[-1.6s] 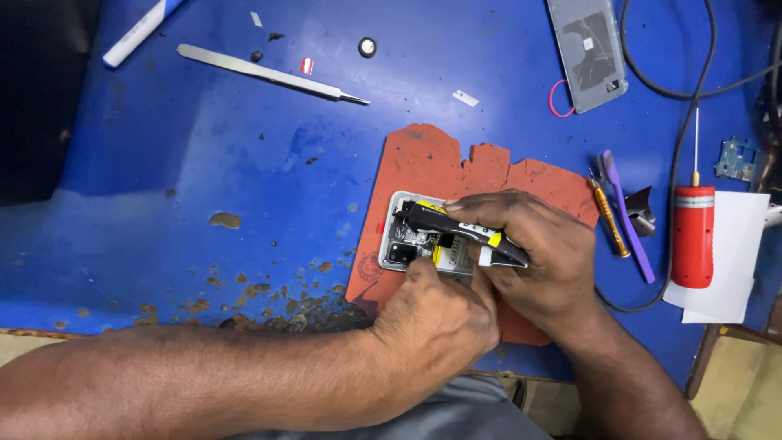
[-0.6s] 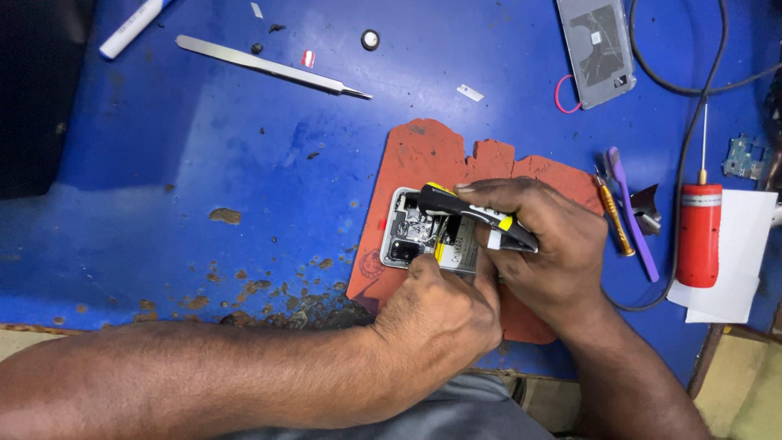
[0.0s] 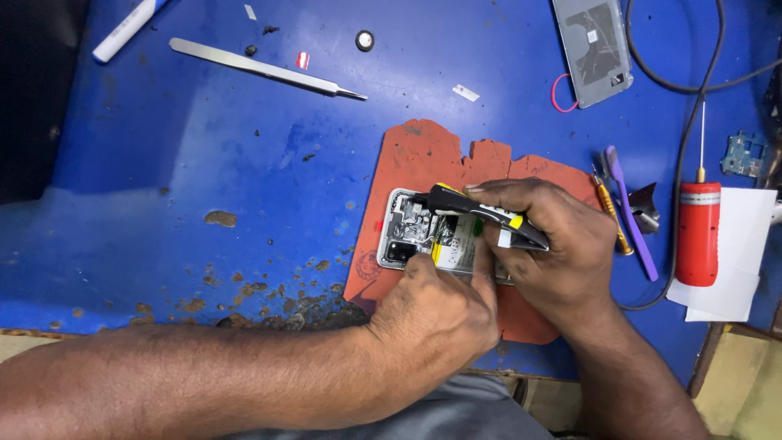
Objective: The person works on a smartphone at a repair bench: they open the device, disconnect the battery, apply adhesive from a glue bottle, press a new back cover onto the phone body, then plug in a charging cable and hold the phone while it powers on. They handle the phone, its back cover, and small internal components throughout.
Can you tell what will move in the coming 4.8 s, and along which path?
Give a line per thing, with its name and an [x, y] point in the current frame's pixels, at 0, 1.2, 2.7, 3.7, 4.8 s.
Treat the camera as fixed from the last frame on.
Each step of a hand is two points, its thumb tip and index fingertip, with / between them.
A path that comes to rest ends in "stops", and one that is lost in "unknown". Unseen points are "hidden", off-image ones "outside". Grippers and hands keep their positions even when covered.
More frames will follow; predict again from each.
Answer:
black glue tube with white and yellow label: [489, 215] [522, 223] [556, 227] [577, 236] [599, 243]
left hand: [460, 309]/[479, 247] [460, 308]/[483, 245] [454, 307]/[481, 240] [445, 300]/[483, 240] [443, 298]/[479, 241]
right hand: [490, 220]/[487, 195] [520, 224]/[525, 202] [550, 224]/[559, 211] [574, 237]/[585, 218] [598, 243]/[610, 232]

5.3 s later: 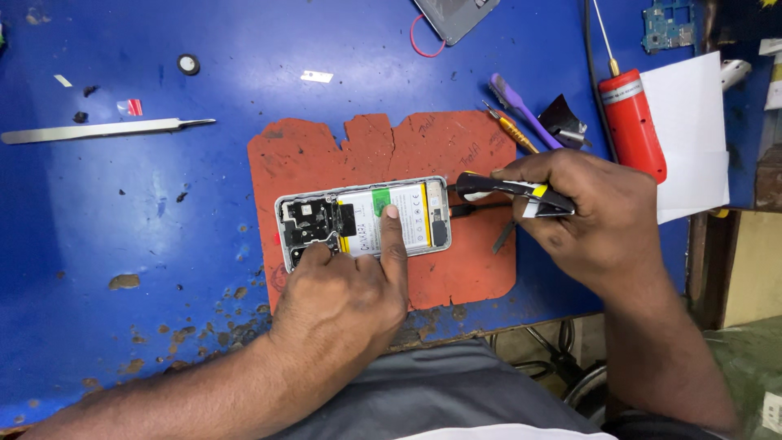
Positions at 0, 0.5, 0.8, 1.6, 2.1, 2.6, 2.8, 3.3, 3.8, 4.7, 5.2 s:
black glue tube with white and yellow label: [516, 192] [514, 205] [515, 214] [511, 230] [514, 238] [516, 246] [514, 248] [512, 252] [505, 254] [477, 257] [451, 256]
left hand: [374, 287]/[389, 218] [374, 284]/[387, 217] [373, 284]/[388, 217] [359, 277]/[385, 210] [359, 275]/[380, 215] [380, 265]/[382, 230] [378, 262]/[382, 222] [266, 184]/[329, 136] [202, 146]/[243, 116] [206, 123]/[168, 117] [169, 133]/[172, 143]
right hand: [513, 193]/[519, 176] [509, 211]/[515, 190] [512, 218]/[516, 196] [511, 238]/[513, 216] [512, 239]/[512, 220] [510, 252]/[515, 228] [512, 260]/[514, 230] [513, 255]/[513, 237] [509, 254]/[504, 235] [477, 250]/[477, 241] [453, 253]/[456, 247]

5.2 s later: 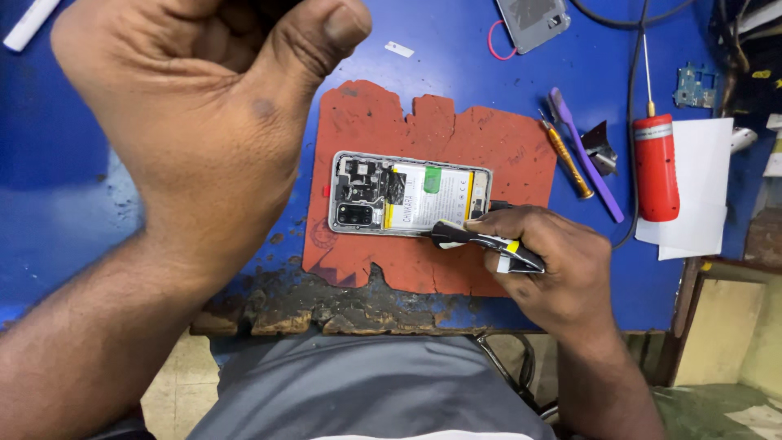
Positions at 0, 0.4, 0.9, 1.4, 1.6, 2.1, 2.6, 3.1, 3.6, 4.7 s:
black glue tube with white and yellow label: [487, 243] [465, 240] [436, 237] [404, 236] [392, 235] [379, 224] [382, 198] [391, 169] [401, 152] [513, 133]
left hand: [327, 34]/[317, 49] [301, 18]/[313, 45] outside/[304, 45] outside/[285, 14] outside/[301, 12] outside/[296, 12] outside/[296, 11] outside/[300, 2] outside [422, 112]/[407, 99]
right hand: [488, 242]/[496, 235] [474, 239]/[477, 229] [451, 234]/[456, 228] [434, 232]/[429, 221] [423, 228]/[419, 219] [414, 224]/[402, 205] [419, 203]/[411, 185] [416, 176]/[411, 157] [425, 157]/[426, 148] [510, 141]/[499, 121]

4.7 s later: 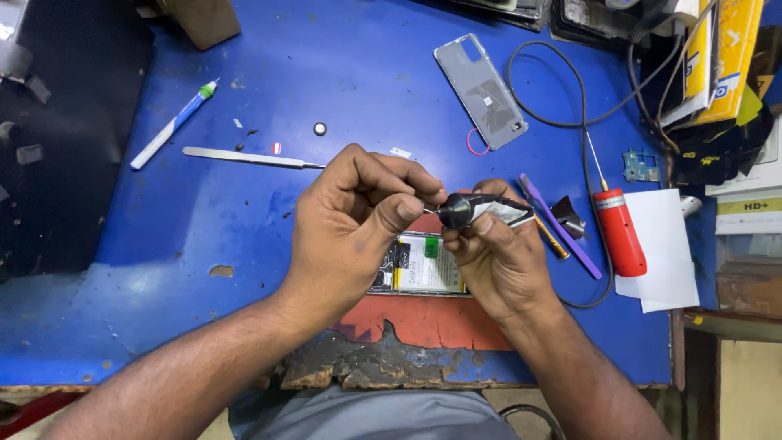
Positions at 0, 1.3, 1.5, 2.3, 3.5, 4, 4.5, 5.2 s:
black glue tube with white and yellow label: [484, 210] [482, 214] [476, 210] hidden [219, 107] stops
black glue tube cap: hidden [420, 207] [417, 208] [275, 68] hidden [260, 56] stops
mint phone back cover with grey inside: [480, 92] [480, 92] [480, 92] [497, 77] [457, 167] [406, 211] [448, 193] [429, 213]
left hand: [415, 201]/[406, 193] [426, 209]/[407, 201] [455, 246]/[436, 191] [272, 105]/[247, 36] [388, 125]/[373, 39] [372, 134]/[366, 157] [388, 174]/[414, 136] [364, 184]/[395, 182]
right hand: [485, 216]/[477, 201] [476, 223]/[480, 200] [483, 209]/[469, 191] [503, 99]/[532, 45] [480, 225]/[465, 172] [438, 249]/[422, 208] [479, 220]/[468, 184] [470, 242]/[454, 210]

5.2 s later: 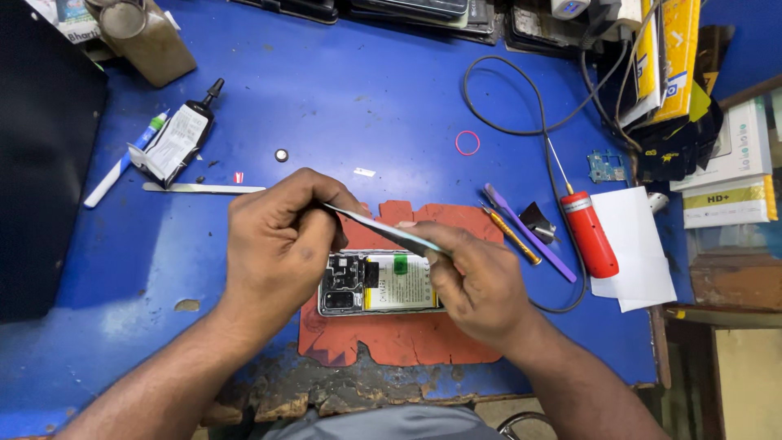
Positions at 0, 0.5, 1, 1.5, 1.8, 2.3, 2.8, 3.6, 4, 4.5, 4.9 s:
mint phone back cover with grey inside: [389, 232] [393, 221] [394, 220] [384, 228] [388, 228] [403, 208] [380, 228] [398, 215] [416, 197] [393, 223] [413, 196]
left hand: [319, 208]/[350, 204] [332, 197]/[352, 198] [331, 199]/[355, 196] [322, 203]/[352, 197] [323, 202]/[348, 188] [337, 188]/[347, 181] [318, 189]/[330, 187] [296, 169]/[303, 164] [296, 148]/[308, 136] [341, 174]/[328, 189] [325, 170]/[331, 164]
right hand: [436, 257]/[416, 226] [434, 245]/[424, 220] [434, 243]/[423, 217] [431, 255]/[417, 223] [430, 251]/[423, 224] [443, 239]/[436, 209] [430, 258]/[414, 227] [436, 245]/[433, 213] [448, 233]/[441, 194] [428, 257]/[419, 222] [441, 236]/[437, 201]

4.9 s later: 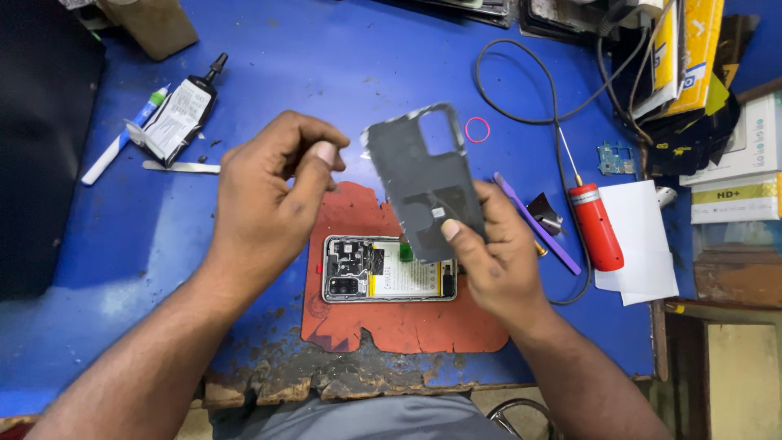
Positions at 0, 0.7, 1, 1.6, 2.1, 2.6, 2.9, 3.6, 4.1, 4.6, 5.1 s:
mint phone back cover with grey inside: [424, 182] [387, 214] [382, 220] [388, 214] [485, 129] [569, 104] [431, 174] [423, 175] [582, 107] [405, 258] [384, 266]
left hand: [334, 152]/[341, 146] [369, 184]/[371, 201] [367, 181]/[354, 190] [338, 153]/[326, 126] [482, 337]/[481, 222] [366, 185]/[376, 164] [389, 196]/[386, 186] [383, 208]/[386, 200] [326, 135]/[328, 133] [269, 260]/[274, 247] [330, 305]/[330, 277]
right hand: [449, 225]/[446, 188] [409, 262]/[398, 223] [412, 266]/[397, 231] [420, 254]/[406, 220] [507, 186]/[480, 122] [513, 154]/[696, 123] [422, 228]/[504, 151] [415, 240]/[478, 158] [565, 200]/[586, 125] [426, 307]/[407, 269] [410, 318]/[381, 280]

